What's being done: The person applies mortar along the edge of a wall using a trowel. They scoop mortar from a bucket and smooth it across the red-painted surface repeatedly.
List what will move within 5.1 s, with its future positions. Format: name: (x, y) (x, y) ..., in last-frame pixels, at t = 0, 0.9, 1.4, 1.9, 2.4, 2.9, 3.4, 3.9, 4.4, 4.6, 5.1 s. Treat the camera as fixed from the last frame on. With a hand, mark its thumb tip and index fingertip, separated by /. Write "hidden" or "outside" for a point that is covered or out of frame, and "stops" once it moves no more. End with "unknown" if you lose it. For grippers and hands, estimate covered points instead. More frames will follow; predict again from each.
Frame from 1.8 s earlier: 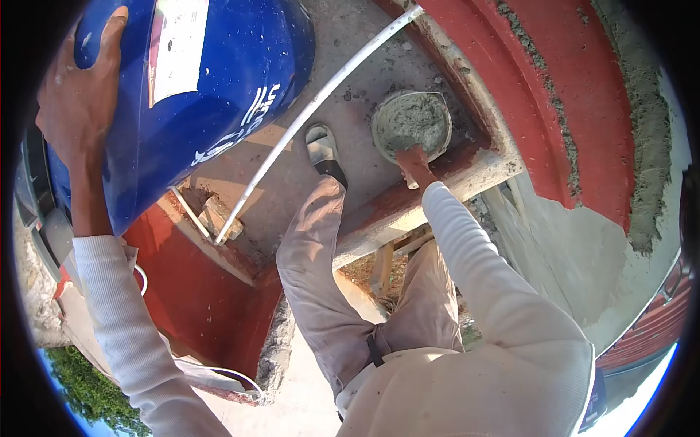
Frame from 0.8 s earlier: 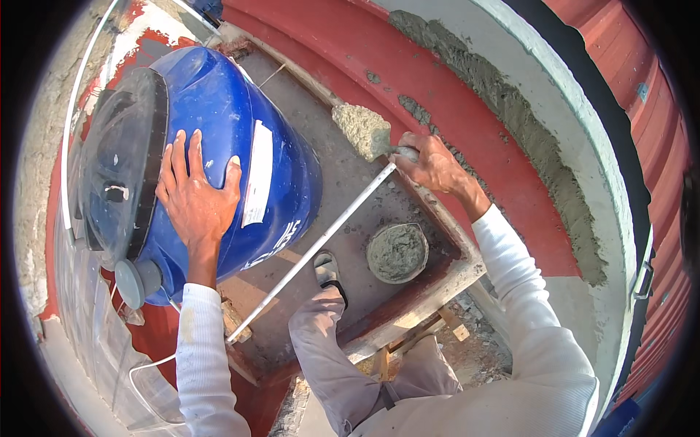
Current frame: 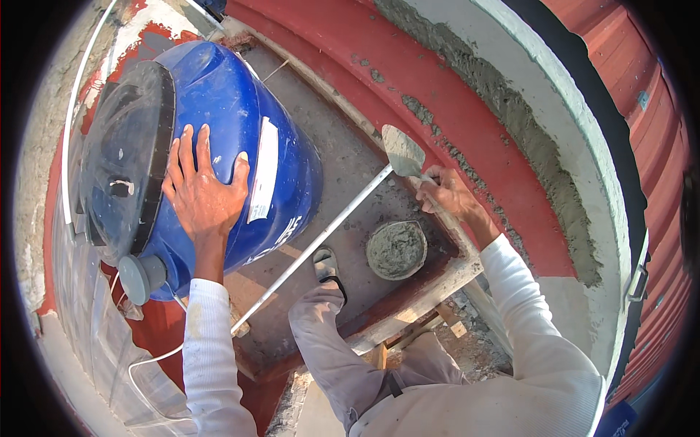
metal trowel with wooden handle: (411, 166) (474, 87) (436, 87) (404, 47) (457, 81) (524, 151) (500, 125) (557, 206) (492, 147) (497, 164) (493, 200)
right hand: (422, 178)/(424, 187) (461, 104)/(464, 107) (420, 108)/(426, 110) (389, 59)/(397, 60) (440, 98)/(447, 97) (503, 167)/(505, 165) (482, 143)/(484, 142) (533, 214)/(528, 215) (481, 156)/(470, 163) (482, 175)/(473, 183) (480, 210)/(474, 222)

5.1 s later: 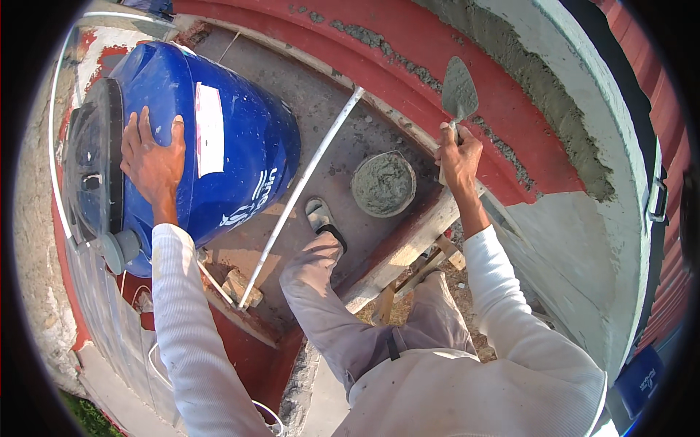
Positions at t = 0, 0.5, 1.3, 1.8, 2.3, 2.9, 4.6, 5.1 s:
metal trowel with wooden handle: (458, 106) (442, 29) (501, 73) (529, 115) (515, 124) (575, 177) (394, 177) (391, 191)
left hand: (175, 117)/(144, 103) (176, 119)/(146, 106) (171, 121)/(141, 109) (166, 121)/(140, 109) (167, 118)/(139, 106) (161, 119)/(133, 108) unknown
right hand: (445, 118)/(443, 134) (426, 51)/(432, 56) (485, 91)/(486, 93) (511, 133)/(514, 137) (504, 144)/(508, 145) (561, 194)/(564, 194) (402, 184)/(403, 184) (387, 197)/(393, 197)

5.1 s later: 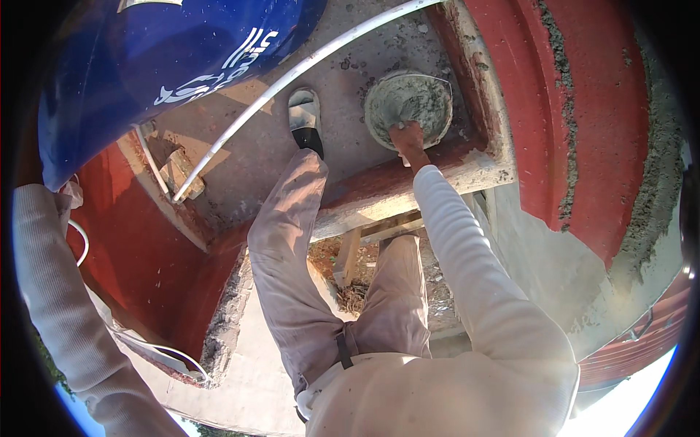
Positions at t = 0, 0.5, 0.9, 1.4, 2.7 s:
metal trowel with wooden handle: (402, 118) (459, 126) (558, 283) (600, 329) (598, 306)
right hand: (395, 123)/(401, 125) (460, 157)/(467, 151) (556, 306)/(562, 294) (597, 340)/(587, 339) (582, 312)/(586, 310)

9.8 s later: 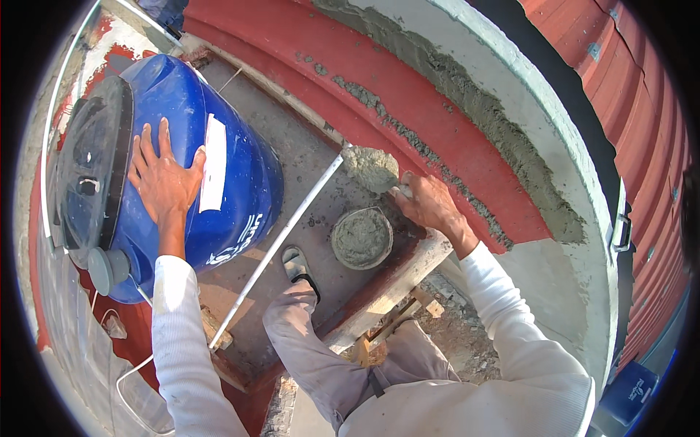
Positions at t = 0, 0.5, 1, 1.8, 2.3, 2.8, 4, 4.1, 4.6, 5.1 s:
metal trowel with wooden handle: (383, 178) (376, 146) (400, 144) (442, 192) (480, 265) (527, 274) (568, 229) (563, 229) (550, 207) (562, 230)
right hand: (401, 194)/(406, 183) (404, 161)/(410, 152) (423, 158)/(427, 151) (462, 212)/(464, 201) (512, 268)/(506, 264) (541, 287)/(537, 292) (551, 247)/(553, 246) (543, 246)/(545, 245) (538, 224)/(542, 221) (544, 250)/(547, 251)

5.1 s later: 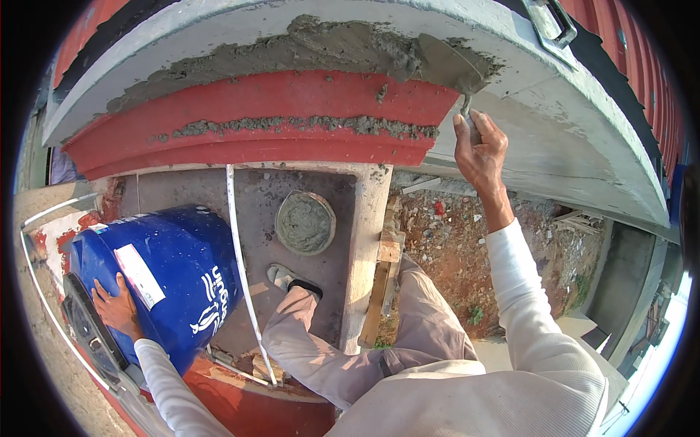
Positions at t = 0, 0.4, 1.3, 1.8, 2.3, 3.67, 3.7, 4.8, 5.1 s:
metal trowel with wooden handle: (462, 74) (472, 75) (394, 69) (330, 65) (434, 63) (438, 85) (447, 90) (522, 86) (420, 177)
right hand: (456, 115)/(463, 112) (458, 112)/(465, 110) (406, 103)/(414, 98) (344, 98)/(351, 90) (428, 96)/(435, 91) (427, 114)/(435, 111) (437, 116)/(444, 113) (520, 119)/(523, 115) (429, 188)/(436, 195)

